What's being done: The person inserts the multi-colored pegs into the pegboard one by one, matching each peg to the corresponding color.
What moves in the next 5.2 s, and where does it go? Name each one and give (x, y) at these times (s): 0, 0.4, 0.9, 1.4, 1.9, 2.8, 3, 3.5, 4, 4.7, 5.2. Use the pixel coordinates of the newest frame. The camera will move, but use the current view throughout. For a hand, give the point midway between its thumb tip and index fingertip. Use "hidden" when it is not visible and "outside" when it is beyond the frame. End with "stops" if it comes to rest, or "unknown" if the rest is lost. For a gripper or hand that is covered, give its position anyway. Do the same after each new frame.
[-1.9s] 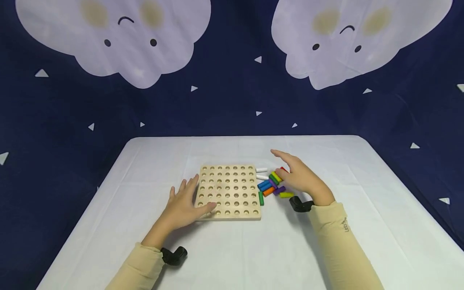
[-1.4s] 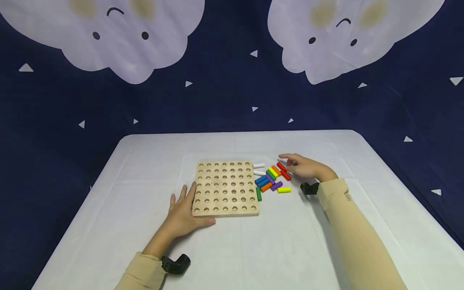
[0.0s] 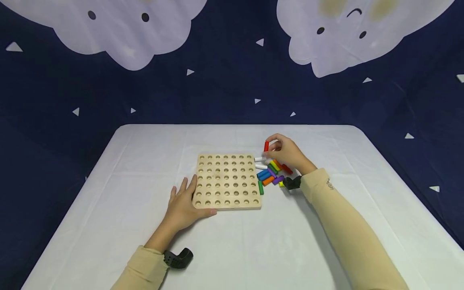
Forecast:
red peg: (266, 147) (248, 149) (241, 150) stops
red peg: (286, 169) (286, 169) (286, 169) (286, 169) (286, 169) (286, 169) (287, 167) (287, 163) (283, 153) (253, 148) (249, 150)
right hand: (266, 149) (247, 151) (240, 152) (241, 155) (252, 148) (285, 168) (286, 169) (286, 166) (281, 155) (252, 149) (248, 151)

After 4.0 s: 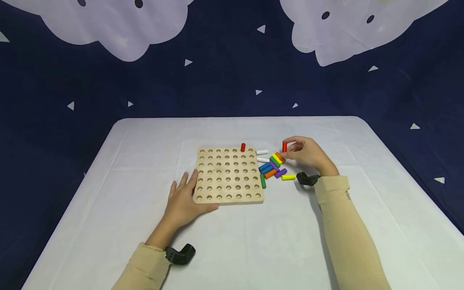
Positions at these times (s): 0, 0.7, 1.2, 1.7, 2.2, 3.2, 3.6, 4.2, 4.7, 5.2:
red peg: (285, 147) (254, 142) (250, 144) stops
orange peg: (280, 156) (280, 156) (280, 156) (280, 156) (280, 156) (283, 155) (285, 154) (267, 146) (248, 147) (244, 150)
right hand: (283, 149) (253, 143) (248, 145) (250, 147) (271, 140) (283, 156) (285, 156) (267, 147) (246, 149) (243, 152)

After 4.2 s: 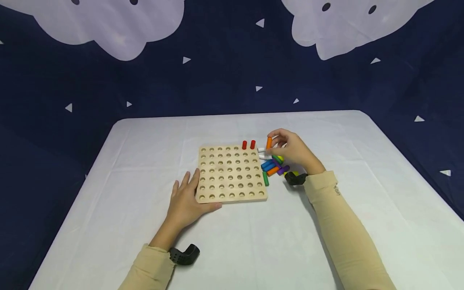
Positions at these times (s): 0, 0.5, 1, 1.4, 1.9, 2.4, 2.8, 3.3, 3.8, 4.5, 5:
orange peg: (269, 143) (249, 145) (246, 148) (245, 151) stops
orange peg: (273, 171) (273, 171) (273, 171) (273, 171) (273, 171) (274, 172) (274, 166) (270, 155) (258, 149) (253, 151) (254, 152)
right hand: (269, 145) (247, 147) (244, 150) (245, 154) (268, 168) (275, 174) (272, 168) (268, 155) (258, 149) (252, 153) (280, 145)

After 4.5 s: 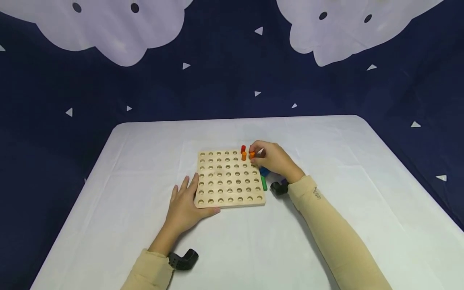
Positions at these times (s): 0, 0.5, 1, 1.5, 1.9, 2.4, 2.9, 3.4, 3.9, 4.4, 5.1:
green peg: (276, 161) (276, 161) (276, 161) (276, 162) (273, 155) (257, 156) (247, 160) stops
right hand: (251, 157) (278, 149) (276, 161) (275, 164) (271, 157) (255, 159) (246, 163) (245, 166) (260, 175) (265, 185) (265, 188)

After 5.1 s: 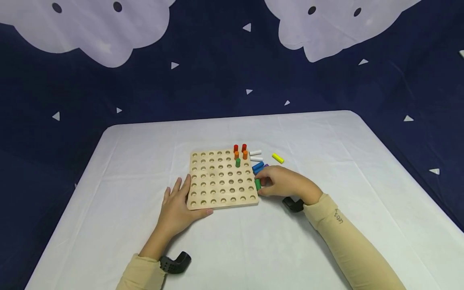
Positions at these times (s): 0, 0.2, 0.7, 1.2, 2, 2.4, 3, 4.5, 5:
green peg: (258, 184) (258, 181) (258, 175) (252, 159) (246, 162) stops
yellow peg: (283, 186) (283, 186) (283, 186) (283, 186) (283, 186) (283, 186) (284, 185) (242, 166) (238, 168)
right hand: (257, 188) (257, 184) (257, 178) (251, 160) (247, 163) (271, 172) (283, 187) (241, 169) (237, 170)

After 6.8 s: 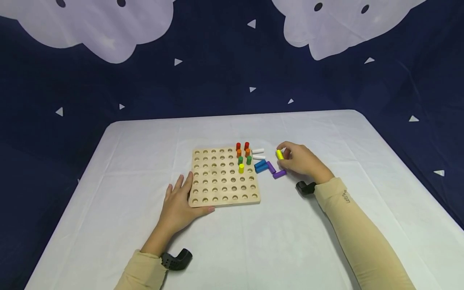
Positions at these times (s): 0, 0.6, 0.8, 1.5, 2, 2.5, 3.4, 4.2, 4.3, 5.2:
yellow peg: (280, 155) (263, 163) (256, 165) (250, 168) (250, 167) (250, 167) (250, 167) hidden hidden hidden
blue peg: (262, 168) (262, 168) (262, 168) (262, 168) (262, 168) (264, 171) (264, 167) (248, 174) (245, 175) (242, 175)
right hand: (279, 157) (262, 166) (256, 169) (251, 170) (262, 170) (262, 173) (262, 170) (246, 178) (244, 179) (242, 178)

